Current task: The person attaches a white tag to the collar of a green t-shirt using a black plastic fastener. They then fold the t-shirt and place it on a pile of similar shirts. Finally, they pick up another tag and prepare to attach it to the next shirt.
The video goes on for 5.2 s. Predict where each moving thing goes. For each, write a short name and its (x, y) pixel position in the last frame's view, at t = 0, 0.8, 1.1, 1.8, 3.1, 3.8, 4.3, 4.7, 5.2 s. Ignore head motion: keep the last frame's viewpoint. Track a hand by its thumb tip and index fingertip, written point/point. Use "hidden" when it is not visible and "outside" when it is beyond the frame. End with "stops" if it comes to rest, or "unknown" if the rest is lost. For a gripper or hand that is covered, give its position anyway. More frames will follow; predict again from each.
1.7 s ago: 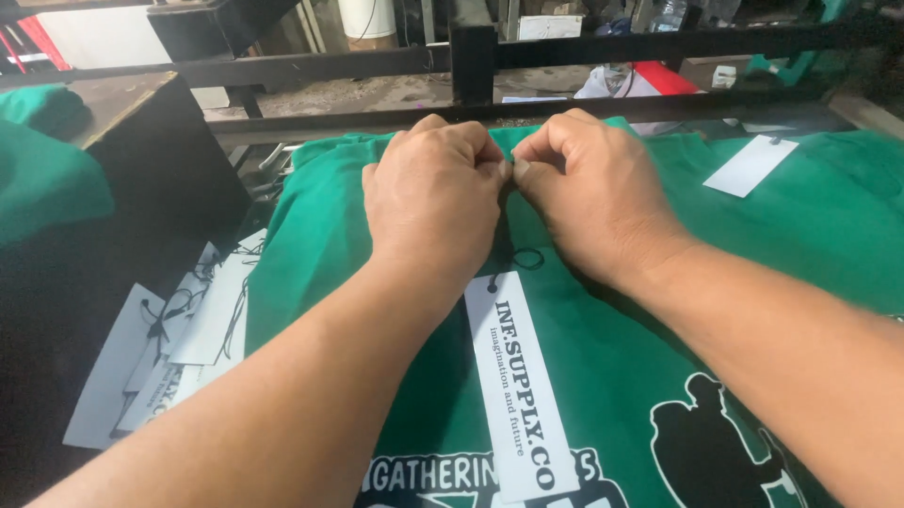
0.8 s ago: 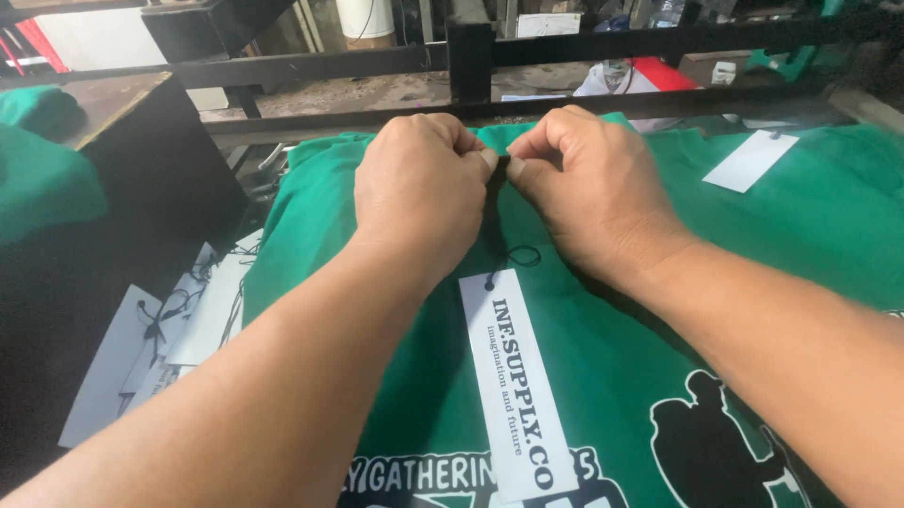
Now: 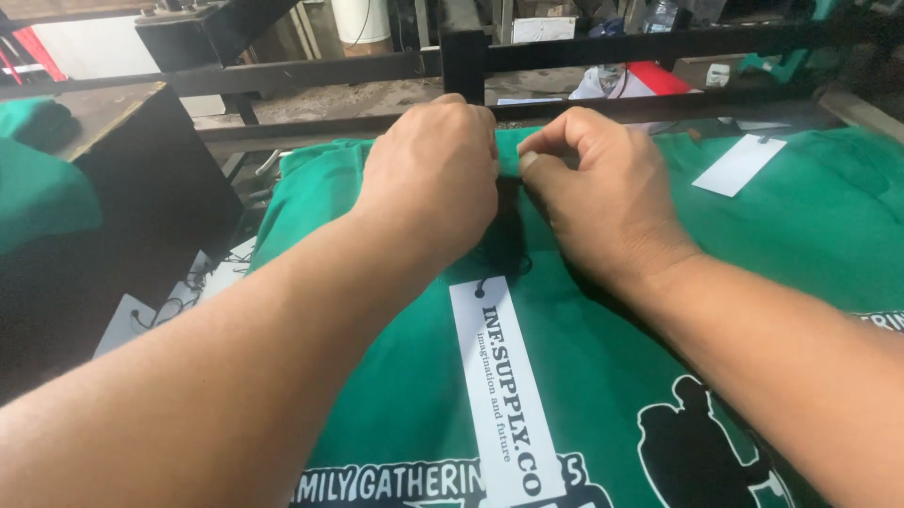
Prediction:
white tag with black fastener: (506, 391) (504, 387) (507, 386) (508, 386) (504, 386) (502, 389) (519, 334) (524, 286) (552, 340)
left hand: (456, 173)/(478, 172) (468, 183)/(460, 176) (461, 171)/(462, 180) (470, 165)/(472, 184) (461, 156)/(482, 154) (471, 126)/(450, 134) (518, 274)/(460, 199) (632, 374)/(541, 273) (748, 387)/(695, 225)
right hand: (537, 164)/(524, 161) (513, 176)/(512, 177) (515, 163)/(518, 182) (520, 165)/(515, 184) (532, 144)/(538, 167) (595, 137)/(604, 164) (752, 142)/(735, 153) (814, 203)/(796, 203) (762, 282)/(744, 297)

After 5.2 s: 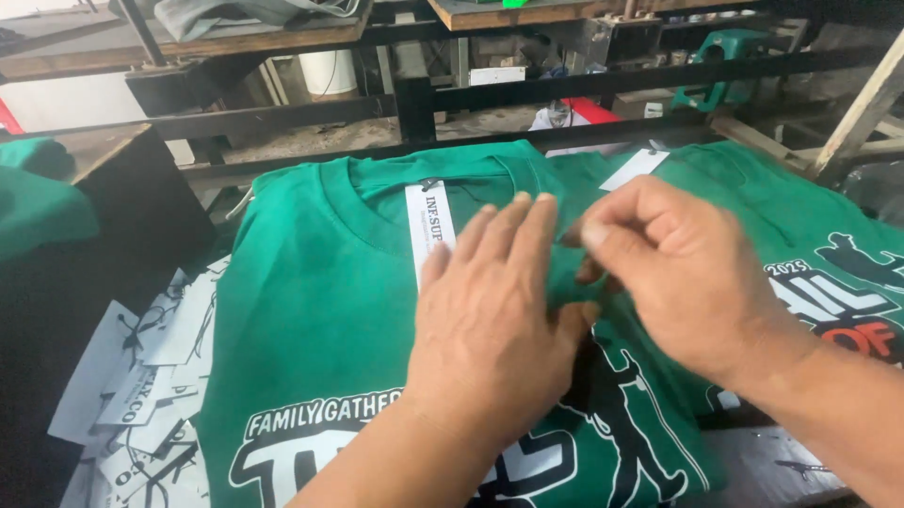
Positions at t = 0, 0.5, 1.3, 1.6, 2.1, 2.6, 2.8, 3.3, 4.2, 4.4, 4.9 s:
green printed t-shirt: (421, 336) (421, 336) (421, 336) (421, 336) (447, 335) (445, 340) (433, 335) (432, 334) (438, 328) (439, 327) (468, 320)
left hand: (590, 304)/(545, 198) (637, 421)/(568, 311) (644, 453)/(602, 365) (620, 504)/(612, 361) (638, 412)/(614, 394) (479, 299)/(520, 335) (460, 296)/(504, 322) (515, 334)/(503, 378) (587, 390)/(566, 299) (586, 407)/(566, 313) (614, 413)/(605, 297)
right hand: (591, 233)/(583, 244) (568, 274)/(560, 260) (611, 271)/(593, 271) (611, 277)/(590, 275) (619, 268)/(600, 267) (638, 231)/(629, 249) (627, 217)/(609, 234) (607, 172)/(569, 197) (493, 189)/(512, 199) (516, 206)/(513, 212) (540, 194)/(569, 189)

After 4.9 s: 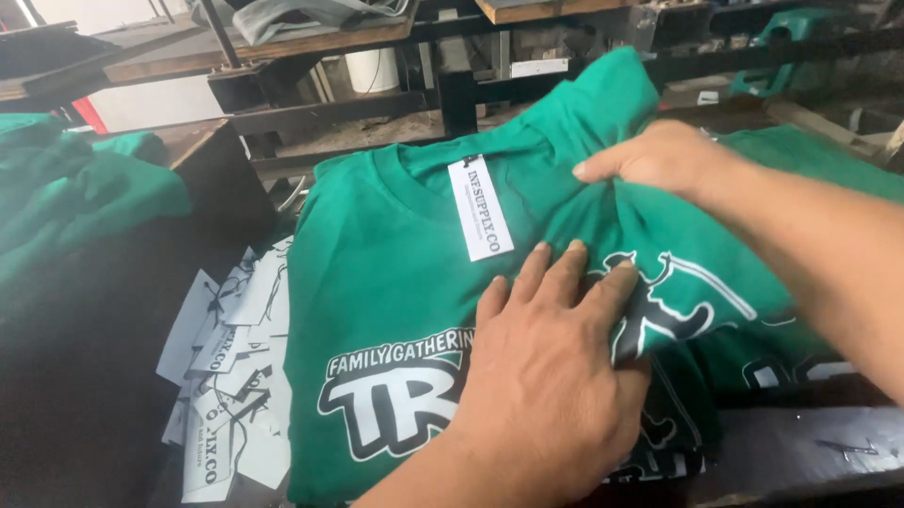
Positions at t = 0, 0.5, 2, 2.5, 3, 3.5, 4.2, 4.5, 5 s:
green printed t-shirt: (501, 289) (622, 215) (609, 236) (643, 208) (799, 165) (797, 208) (797, 212) (797, 208) (794, 217)
left hand: (635, 366)/(631, 264) (777, 251)/(756, 167) (521, 182)/(468, 181) (568, 163)/(545, 157) (688, 138)/(678, 145) (630, 179)/(607, 171) (823, 288)/(731, 225) (754, 289)/(759, 283) (892, 273)/(796, 234)
right hand: (574, 175)/(603, 171) (682, 97)/(696, 116) (677, 192)/(690, 173) (718, 157)/(690, 155) (849, 122)/(837, 145) (859, 171)/(860, 185) (853, 193)/(853, 155) (884, 190)/outside (862, 183)/(875, 150)

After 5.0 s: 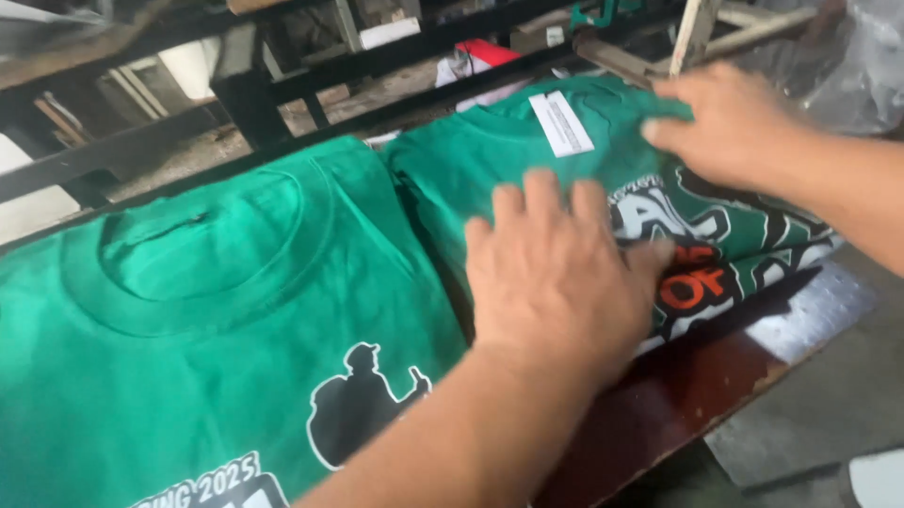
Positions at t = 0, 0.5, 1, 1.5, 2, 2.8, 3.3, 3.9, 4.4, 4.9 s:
green printed t-shirt: (593, 179) (567, 189) stops
left hand: (668, 239)/(587, 207) (623, 255)/(519, 185) (514, 193)/(429, 132) (239, 221)/(191, 207) (178, 288)/(131, 247) (181, 292)/(131, 250) (181, 293)/(133, 252) (178, 340)/(120, 282) outside outside
right hand: (644, 130)/(653, 89) (599, 153)/(595, 110) (572, 159)/(585, 110) (279, 209)/(281, 139) (194, 301)/(192, 231) (198, 302)/(194, 231) (199, 302)/(196, 230) (203, 302)/(194, 230) (207, 305)/(203, 232) (207, 307)/(201, 233)

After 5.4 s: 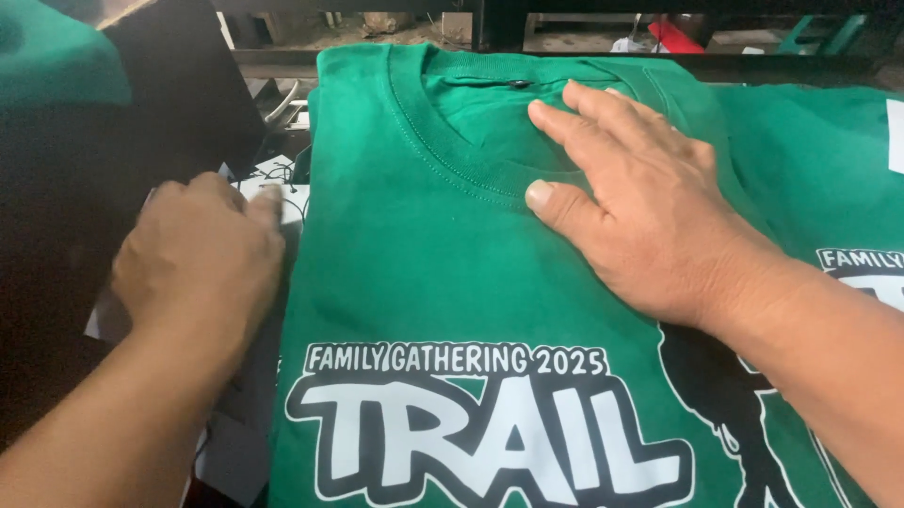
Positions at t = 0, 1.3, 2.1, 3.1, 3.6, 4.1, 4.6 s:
white printed paper tag: hidden (213, 150) (222, 134) (216, 44) (367, 71) (474, 135) (470, 205)
left hand: (267, 198)/(234, 215) (231, 154)/(169, 107) (166, 192)/(162, 149) (273, 13)/(251, 13) outside (524, 165)/(453, 123) (267, 255)/(229, 261)
right hand: (539, 188)/(538, 111) (538, 188)/(539, 111) (539, 187)/(539, 111) (530, 119)/(521, 35) (466, 122)/(458, 97) (536, 61)/(458, 124) (497, 110)/(487, 138)

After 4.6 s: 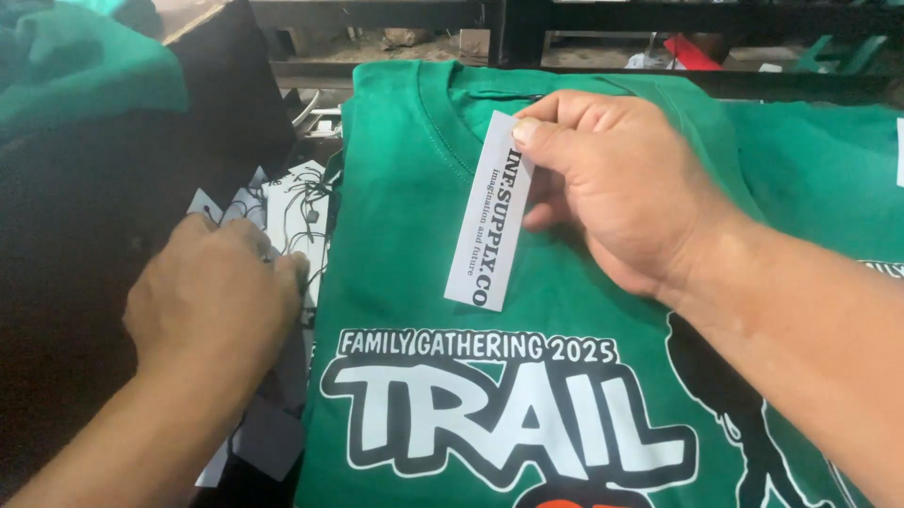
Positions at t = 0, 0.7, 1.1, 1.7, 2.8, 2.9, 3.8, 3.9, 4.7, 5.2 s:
white printed paper tag: (490, 212) (496, 211) (499, 211) (499, 210) (494, 218) (492, 216) (482, 224) (478, 224) (271, 247) (265, 291)
white tag with black fastener: (294, 212) (294, 212) (294, 212) (294, 212) (294, 212) (294, 212) (286, 216) (282, 201) (64, 136) (206, 126)
left hand: (299, 254)/(263, 259) (194, 118)/(206, 141) (261, 211)/(275, 213) (271, 171)/(263, 192) (294, 280)/(244, 295) (286, 273)/(252, 278) (314, 263)/(254, 270) (306, 255)/(254, 260) (145, 152)/(153, 134) (204, 162)/(244, 145)
right hand: (518, 125)/(508, 151) (528, 126)/(513, 147) (527, 129)/(517, 147) (522, 128)/(509, 147) (518, 135)/(505, 153) (517, 135)/(503, 153) (507, 141)/(491, 160) (501, 141)/(486, 161) (320, 172)/(306, 150) (320, 92)/(304, 94)

